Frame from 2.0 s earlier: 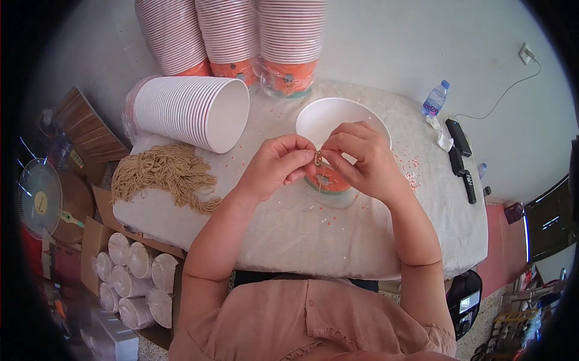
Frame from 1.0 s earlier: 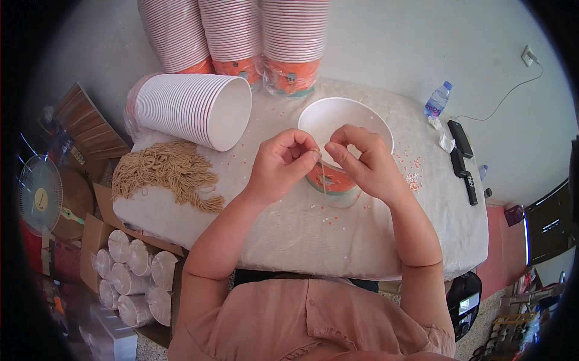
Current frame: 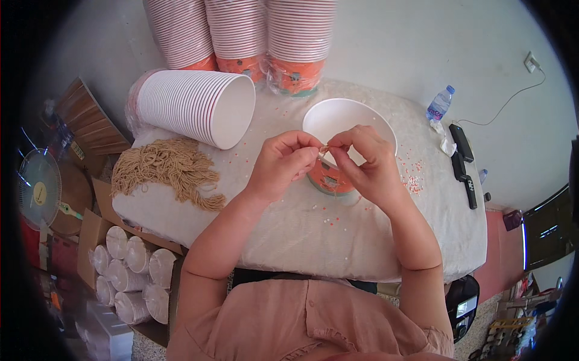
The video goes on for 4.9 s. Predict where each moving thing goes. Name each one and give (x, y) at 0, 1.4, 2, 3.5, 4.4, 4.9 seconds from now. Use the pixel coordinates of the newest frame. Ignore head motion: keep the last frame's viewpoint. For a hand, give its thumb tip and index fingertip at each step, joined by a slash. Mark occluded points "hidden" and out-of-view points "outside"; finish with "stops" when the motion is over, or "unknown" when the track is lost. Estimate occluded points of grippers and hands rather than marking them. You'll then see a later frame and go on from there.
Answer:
piece of tan twine: (324, 180) (327, 183) (327, 184) (330, 181) (331, 177) (314, 187)
left hand: (314, 150)/(318, 150) (320, 149)/(322, 145) (318, 154)/(320, 151) (319, 150)/(323, 147) (311, 154)/(310, 147) (305, 155)/(312, 163)
right hand: (334, 152)/(335, 148) (340, 152)/(339, 150) (346, 147)/(347, 149) (335, 151)/(338, 149) (337, 180)/(339, 180) (329, 193)/(332, 191)

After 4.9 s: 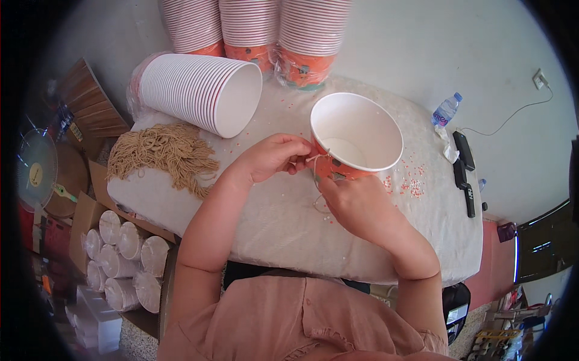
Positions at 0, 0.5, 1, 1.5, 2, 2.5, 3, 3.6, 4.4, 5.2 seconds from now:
piece of tan twine: (317, 182) (318, 185) (313, 188) (316, 189) (313, 189) (310, 187) (308, 186) (302, 192) (298, 184) (308, 178)
left hand: (309, 149)/(316, 158) (320, 170)/(325, 172) (321, 153)/(327, 158) (323, 168)/(324, 170) (324, 152)/(326, 155) (320, 155)/(322, 155) (317, 153)/(321, 154) (323, 150)/(322, 152) (322, 150)/(323, 152) (320, 157)/(322, 157)
right hand: (332, 190)/(335, 188) (328, 205)/(325, 201) (326, 210)/(331, 211) (329, 208)/(329, 210) (324, 213)/(328, 215) (322, 207)/(325, 208) (320, 207)/(324, 207) (318, 210)/(314, 211) (301, 204)/(300, 200) (299, 204)/(297, 200)

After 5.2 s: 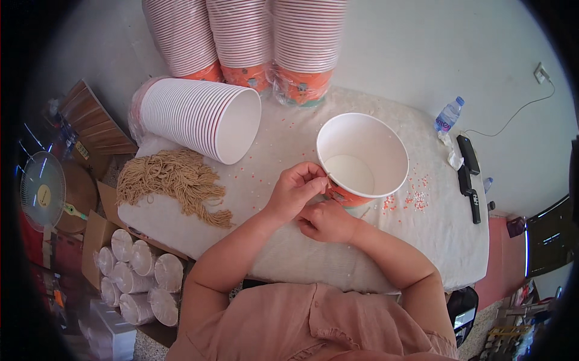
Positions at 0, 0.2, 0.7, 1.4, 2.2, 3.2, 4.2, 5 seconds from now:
orange and white paper bucket: (360, 162) (361, 162) (359, 161) (360, 163) (362, 166) (350, 175) (351, 155) (350, 150)
piece of tan twine: (312, 200) (311, 201) (307, 201) (306, 205) (344, 187) (407, 153) (387, 123) (329, 143)
left hand: (322, 181)/(324, 180) (323, 180)/(325, 180) (322, 177)/(323, 176) (322, 176)/(321, 175) (312, 170)/(316, 171) (300, 141)/(307, 132) (383, 188)/(388, 183) (363, 195)/(363, 198)
right hand: (304, 225)/(302, 221) (305, 225)/(302, 219) (304, 224)/(302, 219) (303, 228)/(304, 224) (358, 207)/(358, 208) (448, 160)/(445, 157) (405, 140)/(397, 138) (371, 205)/(358, 183)

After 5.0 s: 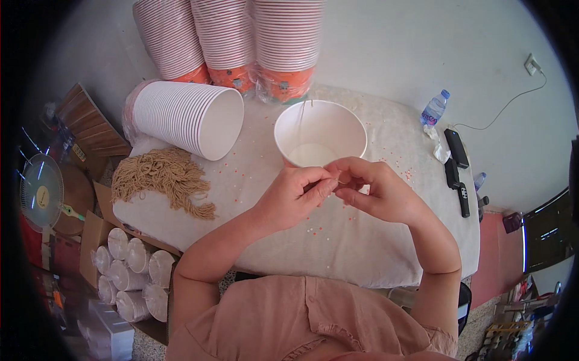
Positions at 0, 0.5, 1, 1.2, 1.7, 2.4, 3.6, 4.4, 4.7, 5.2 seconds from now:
orange and white paper bucket: (319, 142) (321, 141) (326, 138) (325, 137) (325, 136) (324, 136) (333, 125) (346, 135) stops
piece of tan twine: (299, 135) (303, 138) (319, 134) (317, 133) (316, 133) (318, 134) (313, 126) (342, 133) stops
left hand: (333, 185)/(336, 188) (317, 176)/(315, 167) (312, 155)/(317, 163) (319, 163)/(325, 178) (316, 171)/(315, 171) (312, 168)/(318, 176) (304, 170)/(308, 162) (303, 177)/(313, 168) stops
right hand: (342, 195)/(328, 173) (354, 161)/(354, 158) (345, 163)/(344, 160) (337, 171)/(334, 167) (328, 175)/(329, 168) (330, 174)/(331, 168) (341, 161)/(340, 160) (336, 175)/(339, 174) stops

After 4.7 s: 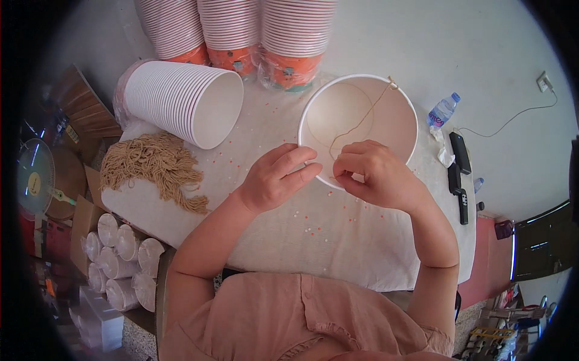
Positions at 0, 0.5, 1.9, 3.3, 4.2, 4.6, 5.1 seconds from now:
orange and white paper bucket: (356, 134) (358, 135) (342, 140) stops
piece of tan twine: (352, 130) (353, 131) (346, 134) (329, 156) (313, 171) (313, 157) hidden
left hand: (305, 175)/(316, 166) (306, 177)/(317, 168) (300, 158)/(300, 151) (321, 184)/(314, 186) (298, 151)/(295, 165) (301, 152)/(300, 163) (310, 160)/(316, 154)
right hand: (346, 177)/(348, 177) (343, 178)/(346, 177) (324, 168)/(326, 161) (323, 162)/(316, 149) (323, 168)/(311, 152) (318, 170)/(314, 162) (317, 158)/(313, 154)

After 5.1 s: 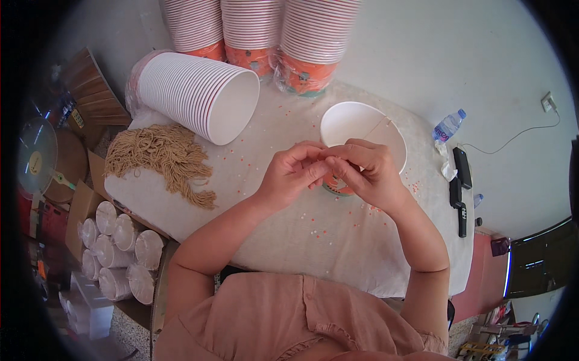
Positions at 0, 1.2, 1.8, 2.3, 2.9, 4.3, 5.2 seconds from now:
orange and white paper bucket: (359, 146) (345, 154) (345, 153) (347, 153) (348, 153) (346, 153) (341, 157)
piece of tan twine: hidden (330, 151) (335, 146) (323, 161) (321, 162) (323, 156) (331, 161)
left hand: (324, 164)/(329, 158) (309, 148)/(314, 149) (315, 157)/(317, 156) (313, 158)/(318, 157) (314, 163)/(314, 161) (309, 154)/(315, 153) (316, 161)/(319, 157)
right hand: (332, 162)/(328, 158) (338, 153)/(333, 140) (361, 142)/(363, 140) (328, 161)/(334, 157) (324, 159)/(326, 165) (334, 158)/(338, 156) (334, 169)/(334, 159)

